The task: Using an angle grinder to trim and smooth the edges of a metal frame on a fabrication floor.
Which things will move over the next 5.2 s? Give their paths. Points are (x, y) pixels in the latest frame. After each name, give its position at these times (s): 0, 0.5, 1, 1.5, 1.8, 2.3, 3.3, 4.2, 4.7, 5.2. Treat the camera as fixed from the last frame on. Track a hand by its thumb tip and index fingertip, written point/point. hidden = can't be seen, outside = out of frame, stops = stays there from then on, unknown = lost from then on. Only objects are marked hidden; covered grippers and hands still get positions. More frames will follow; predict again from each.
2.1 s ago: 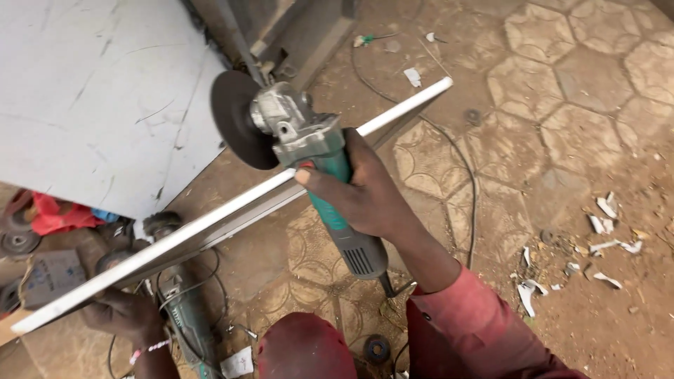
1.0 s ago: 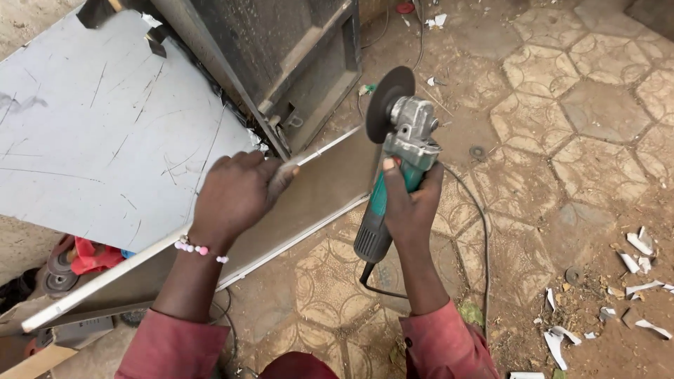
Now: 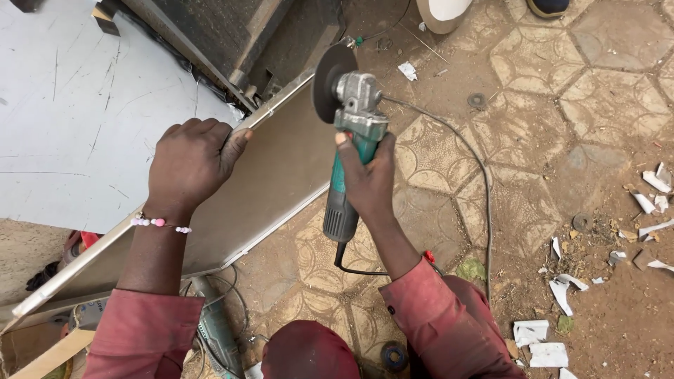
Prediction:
teal angle grinder: (356, 145) (359, 144) (361, 137) (368, 134) (358, 148) (371, 148) (356, 158) (365, 149) (384, 139) (389, 142)
rimmed metal panel with white backing: (221, 200) (220, 201) (224, 198) (226, 199) (226, 208) (228, 213) (233, 208) (233, 203) (244, 209) (246, 209)
left hand: (250, 135)/(225, 147) (248, 134)/(223, 147) (249, 134)/(223, 147) (251, 141)/(228, 148) (251, 142)/(228, 151) (256, 152)/(232, 158) (256, 146)/(230, 155) (255, 141)/(228, 151) (264, 150)/(236, 159) (264, 149)/(237, 159)
right hand: (346, 139)/(366, 138) (351, 138)/(368, 137) (353, 128)/(369, 128) (365, 125)/(380, 132) (351, 137)/(365, 145) (370, 132)/(379, 144) (349, 154)/(360, 160) (360, 143)/(375, 151) (374, 130)/(396, 140) (382, 133)/(400, 144)

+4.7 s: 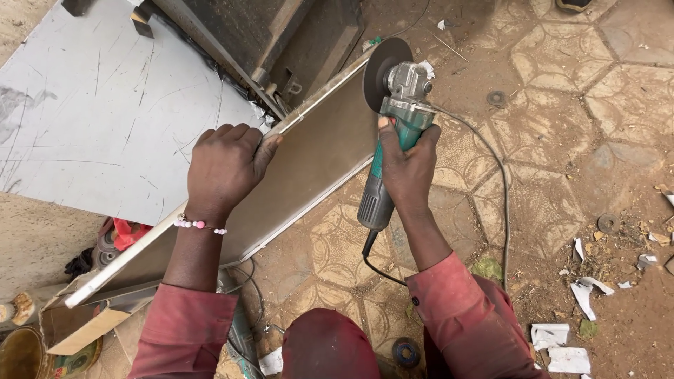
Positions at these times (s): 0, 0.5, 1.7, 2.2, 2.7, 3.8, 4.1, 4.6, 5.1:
teal angle grinder: (396, 130) (400, 133) (515, 87) (503, 81) (487, 79) (475, 92) (498, 138) (478, 91) (480, 113)
rimmed metal panel with white backing: (261, 195) (263, 195) (243, 209) (241, 206) (236, 204) (255, 214) (252, 208) (244, 213) (233, 216)
left hand: (280, 139)/(255, 148) (281, 138)/(256, 148) (290, 155)/(269, 160) (290, 158)/(272, 162) (287, 153)/(268, 158) (289, 160)/(265, 169) (290, 163)/(272, 162) (292, 166)/(269, 170) (291, 170)/(272, 169)
right hand: (386, 120)/(408, 131) (393, 123)/(412, 135) (468, 84)/(513, 68) (455, 89)/(506, 51) (441, 85)/(486, 63) (433, 106)/(466, 75) (450, 154)/(493, 120) (427, 98)/(474, 68) (435, 119)/(487, 95)

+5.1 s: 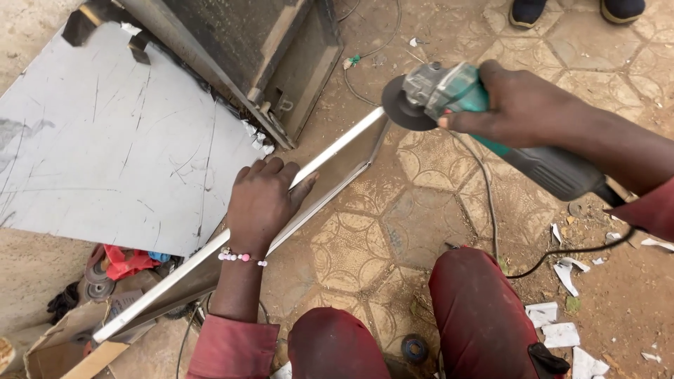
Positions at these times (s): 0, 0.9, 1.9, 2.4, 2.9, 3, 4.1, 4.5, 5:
teal angle grinder: (479, 116) (511, 119) (410, 163) (476, 172) (540, 180) (548, 181) (471, 164) (435, 130) (493, 116)
rimmed metal panel with white backing: (263, 223) (263, 217) (259, 213) (267, 254) (255, 234) (238, 239) (176, 355) (159, 325) (250, 277)
left hand: (315, 177)/(294, 178) (312, 175)/(292, 174) (294, 160)/(279, 156) (213, 275)/(243, 288) (194, 228)/(196, 236) (185, 229)/(187, 232) (90, 269)/(34, 282) (118, 268)/(93, 267) (275, 237)/(254, 244)
right hand: (443, 123)/(482, 100) (475, 122)/(519, 107) (399, 148)/(416, 151) unknown

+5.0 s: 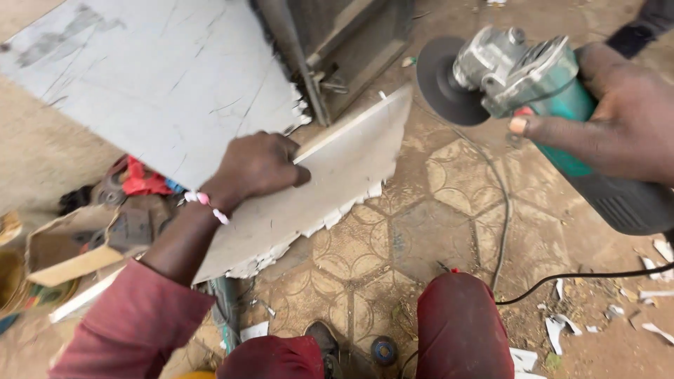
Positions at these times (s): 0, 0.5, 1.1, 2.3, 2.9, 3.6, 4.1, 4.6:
teal angle grinder: (553, 121) (591, 107) (541, 92) (550, 108) (541, 118) (441, 90) (376, 97) (364, 95)
rimmed metal panel with white backing: (269, 205) (291, 205) (304, 200) (301, 198) (296, 205) (280, 205) (272, 218) (269, 206)
left hand: (303, 176)/(281, 176) (347, 177)/(311, 181) (347, 178)/(317, 186) (344, 177)/(315, 182) (348, 176)/(320, 182) (356, 154)/(317, 155) (350, 155)/(323, 147) (117, 273)/(109, 278)
right hand: (524, 124)/(563, 84) (538, 121)/(599, 88) (500, 110)/(548, 70) (509, 126)/(562, 89) (506, 131)/(564, 96) (403, 62)/(414, 42) (372, 53)/(373, 60) (356, 61)/(365, 73)

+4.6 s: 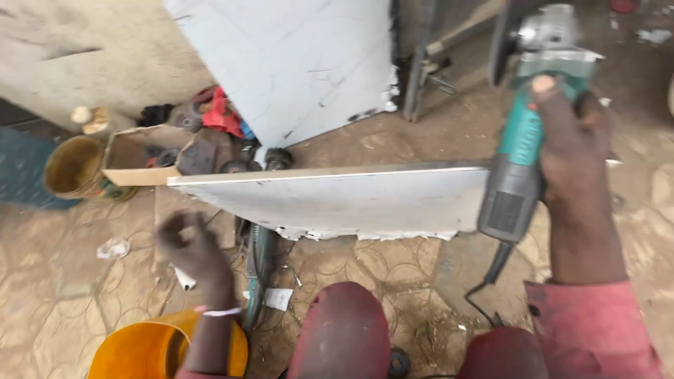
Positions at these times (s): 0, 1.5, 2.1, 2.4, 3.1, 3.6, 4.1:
teal angle grinder: (530, 121) outside outside outside outside outside outside
rimmed metal panel with white backing: (369, 200) (356, 197) (345, 199) (369, 186) (349, 198) (356, 198) (346, 206)
left hand: (202, 211)/(194, 213) (473, 175)/(414, 163) (477, 180)/(431, 156) (480, 168)/(455, 143) (477, 181)/(439, 146) (474, 172)/(426, 152) (468, 177)/(423, 154)
right hand: (546, 81)/(541, 96) outside outside unknown

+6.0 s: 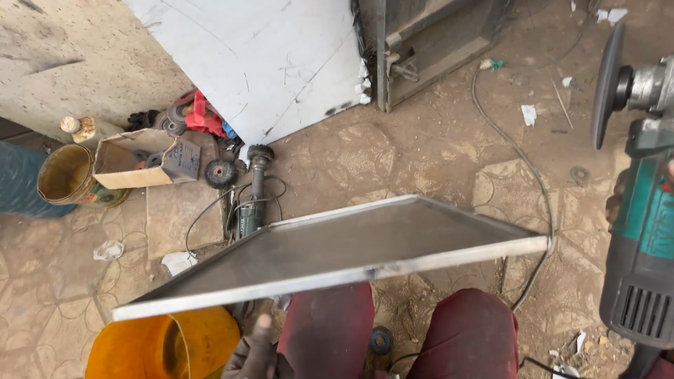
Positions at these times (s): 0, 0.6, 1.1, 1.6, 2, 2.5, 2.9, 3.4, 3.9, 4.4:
teal angle grinder: hidden (672, 217) outside (663, 224) outside outside (624, 135) (625, 139) (474, 173) (465, 150)
rimmed metal panel with white backing: (337, 247) (324, 230) (318, 169) (251, 153) (328, 177) (329, 156) (326, 148) (329, 141) (328, 124) (333, 117)
left hand: (265, 323)/(266, 370) (220, 223)/(211, 229) (272, 165)/(274, 172) (274, 180)/(269, 160) (391, 125)/(384, 104) (418, 120)/(401, 101) (413, 114)/(395, 101) (413, 95)/(385, 89) (388, 81)/(342, 75) (387, 74)/(342, 71)

